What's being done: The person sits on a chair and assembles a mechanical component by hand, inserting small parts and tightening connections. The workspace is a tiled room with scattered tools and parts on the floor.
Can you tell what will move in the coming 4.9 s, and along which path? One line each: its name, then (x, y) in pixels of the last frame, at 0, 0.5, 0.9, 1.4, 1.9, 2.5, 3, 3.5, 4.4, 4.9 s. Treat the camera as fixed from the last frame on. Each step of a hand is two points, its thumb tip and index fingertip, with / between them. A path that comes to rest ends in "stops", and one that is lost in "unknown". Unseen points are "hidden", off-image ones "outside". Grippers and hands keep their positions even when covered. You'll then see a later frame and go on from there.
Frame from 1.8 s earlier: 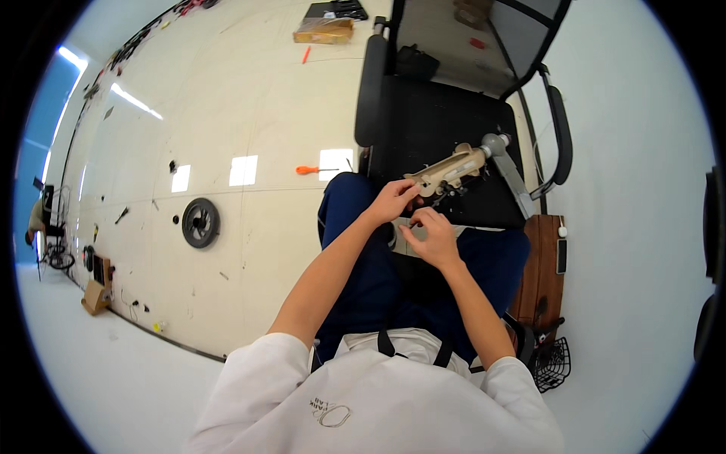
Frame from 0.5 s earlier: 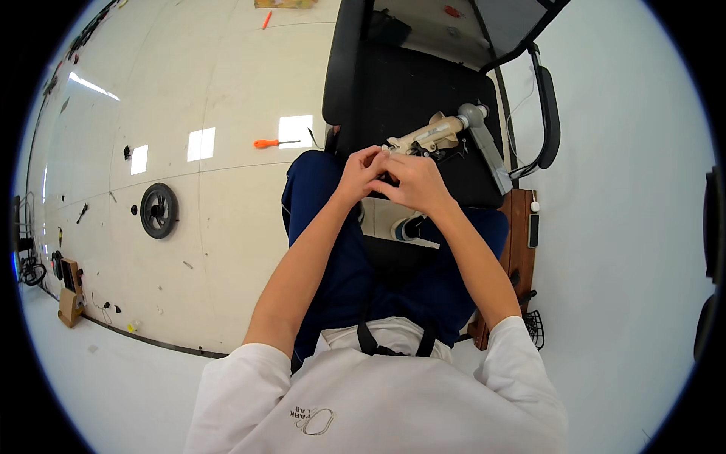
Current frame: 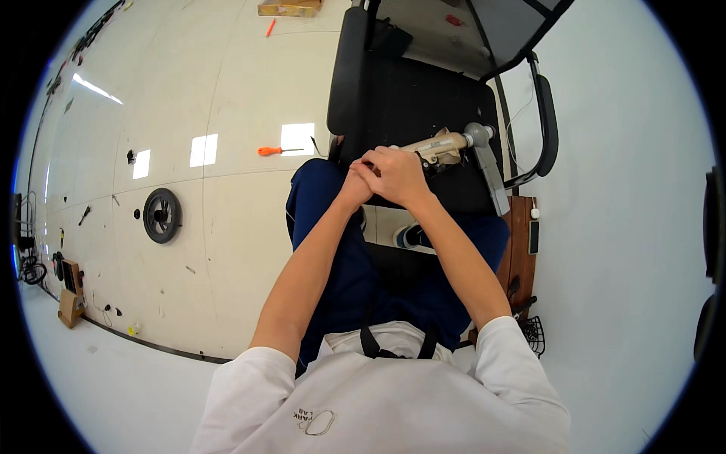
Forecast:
long black hex key: hidden (385, 173) (414, 150) (464, 155) (419, 147) (408, 156) (453, 176) (467, 219) hidden hidden
left hand: (386, 171)/(387, 169) (389, 162)/(392, 172) (388, 162)/(393, 172) (387, 161)/(392, 171) (389, 162)/(393, 174) (387, 165)/(391, 176) (385, 148)/(389, 162) (381, 153)/(386, 165) (392, 160)/(394, 171) (393, 159)/(395, 170)
right hand: (356, 170)/(367, 167) (411, 173)/(411, 164) (426, 157)/(426, 153) (457, 166)/(453, 164) (438, 163)/(442, 160) (436, 164)/(437, 160) (460, 200)/(462, 198) (488, 219)/(484, 216) (454, 187)/(451, 190) (434, 169)/(436, 173)

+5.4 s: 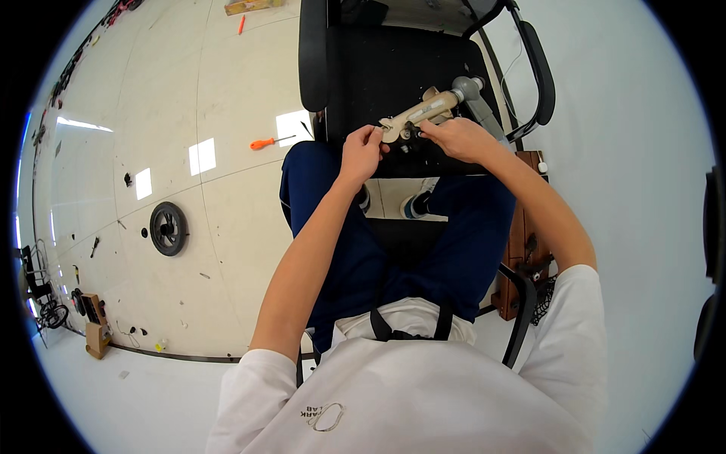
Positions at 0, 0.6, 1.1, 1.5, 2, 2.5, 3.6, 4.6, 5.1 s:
thin black hex key: hidden hidden (462, 126) (456, 118) (443, 133) (436, 117) (423, 109) (446, 170) (430, 136)
left hand: (381, 128)/(386, 140) (382, 131)/(388, 141) (372, 122)/(380, 134) (367, 124)/(376, 135) (370, 121)/(377, 134) (373, 122)/(383, 135) (379, 122)/(385, 135) (427, 196)/(422, 195) (384, 139)/(383, 147)
right hand: (427, 136)/(426, 130) (421, 134)/(424, 132) (463, 142)/(467, 136) (448, 139)/(444, 134) (457, 142)/(456, 140) (444, 119)/(443, 115) (433, 114)/(438, 113) (442, 168)/(437, 173) (436, 137)/(435, 143)

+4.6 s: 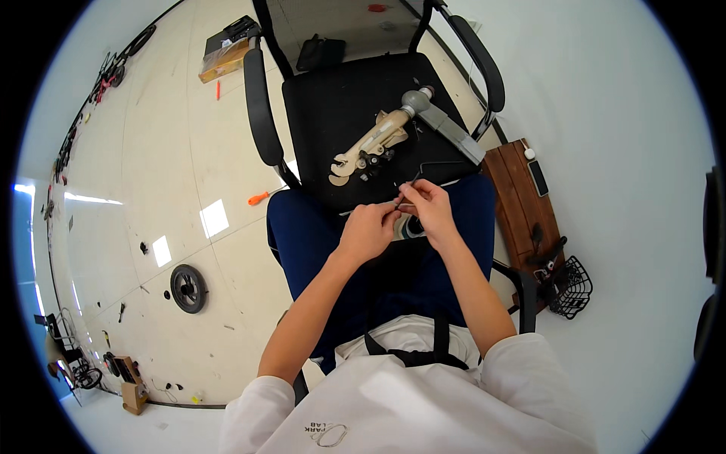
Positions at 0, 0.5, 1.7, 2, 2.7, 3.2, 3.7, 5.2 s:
thin black hex key: (410, 186) (389, 158) (377, 155) (373, 155) (378, 154) (384, 145) (400, 140) hidden
left hand: (397, 215)/(395, 216) (348, 173)/(352, 181) (346, 169)/(354, 176) (345, 168)/(352, 176) (349, 169)/(355, 180) (347, 168)/(354, 180) (346, 168)/(352, 179) (351, 172)/(354, 173)
right hand: (405, 186)/(402, 192) (393, 158)/(396, 164) (383, 161)/(386, 158) (378, 157)/(382, 160) (383, 161)/(387, 159) (383, 153)/(395, 137) (411, 127)/(414, 133) (335, 144)/(329, 138)

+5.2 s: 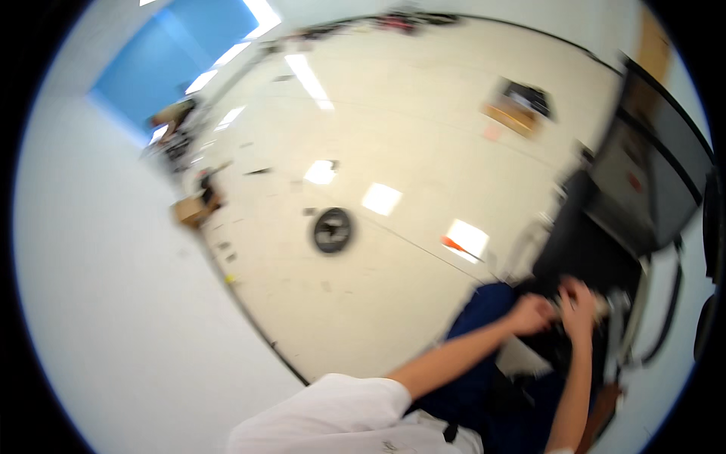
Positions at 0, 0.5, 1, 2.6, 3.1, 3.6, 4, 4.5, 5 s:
thin black hex key: hidden hidden hidden (579, 323) (586, 323) (580, 291) (588, 309) stops
right hand: (567, 292)/(567, 283) (584, 369)/(586, 361) (562, 312)/(561, 310) (580, 329)/(580, 325) (585, 328)/(589, 332) (582, 310)/(585, 298) (599, 315)/(599, 313) (551, 313)/(554, 310) (585, 351)/(586, 356)

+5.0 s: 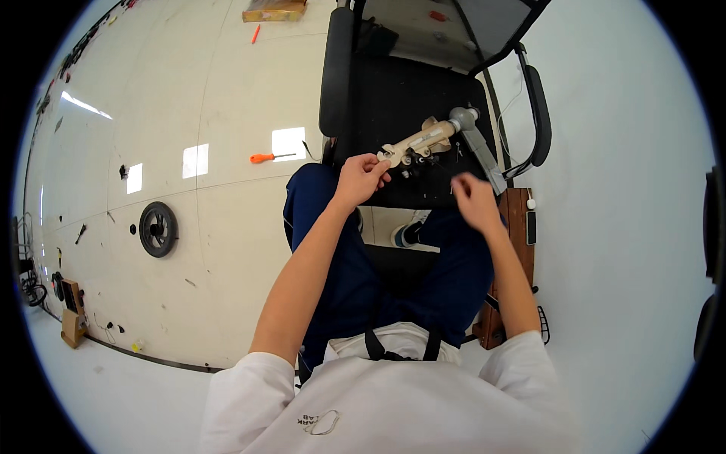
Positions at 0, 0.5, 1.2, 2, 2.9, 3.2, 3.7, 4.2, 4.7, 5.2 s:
thin black hex key: (427, 140) (427, 140) (425, 158) (423, 178) hidden hidden (436, 171) (432, 173) hidden hidden
left hand: (388, 162)/(386, 173) (390, 162)/(386, 173) (381, 161)/(381, 170) (386, 163)/(384, 174) (400, 159)/(399, 168) (395, 163)/(395, 169) (386, 162)/(385, 173) (385, 161)/(380, 148) (396, 179)/(394, 160) (390, 164)/(385, 141)
right hand: (449, 181)/(454, 184) (414, 106)/(423, 107) (391, 179)/(388, 165) (424, 194)/(417, 207) (424, 151)/(427, 146) (438, 160)/(440, 155) (448, 184)/(451, 184) (444, 182)/(446, 188) (426, 175)/(430, 172) (414, 192)/(417, 180)

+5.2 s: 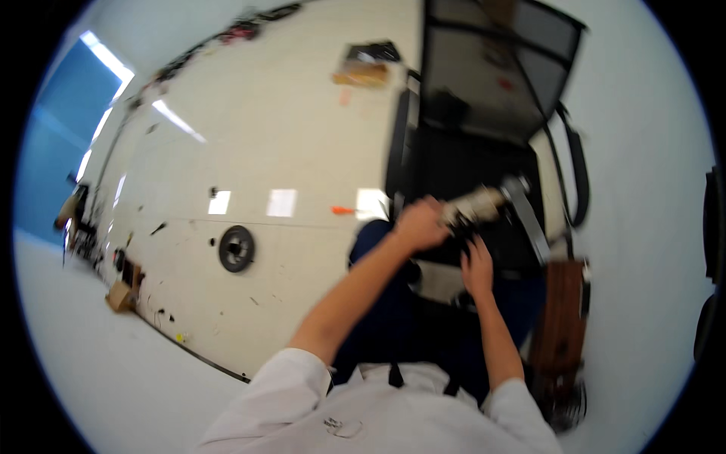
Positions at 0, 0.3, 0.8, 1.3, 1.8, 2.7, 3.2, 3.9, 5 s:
left hand: (444, 226)/(443, 206) (444, 224)/(443, 203) (444, 224)/(447, 203) (445, 224)/(448, 204) (447, 224)/(450, 204) (444, 227)/(449, 207) (443, 227)/(447, 207) (444, 222)/(448, 203) (456, 239)/(454, 206)
right hand: (467, 255)/(471, 244) (480, 238)/(489, 238) (490, 241)/(496, 238) (474, 221)/(476, 218) (475, 222)/(477, 217) (472, 227)/(474, 223) (469, 227)/(472, 221) (469, 225)/(474, 224) (493, 254)/(488, 258)

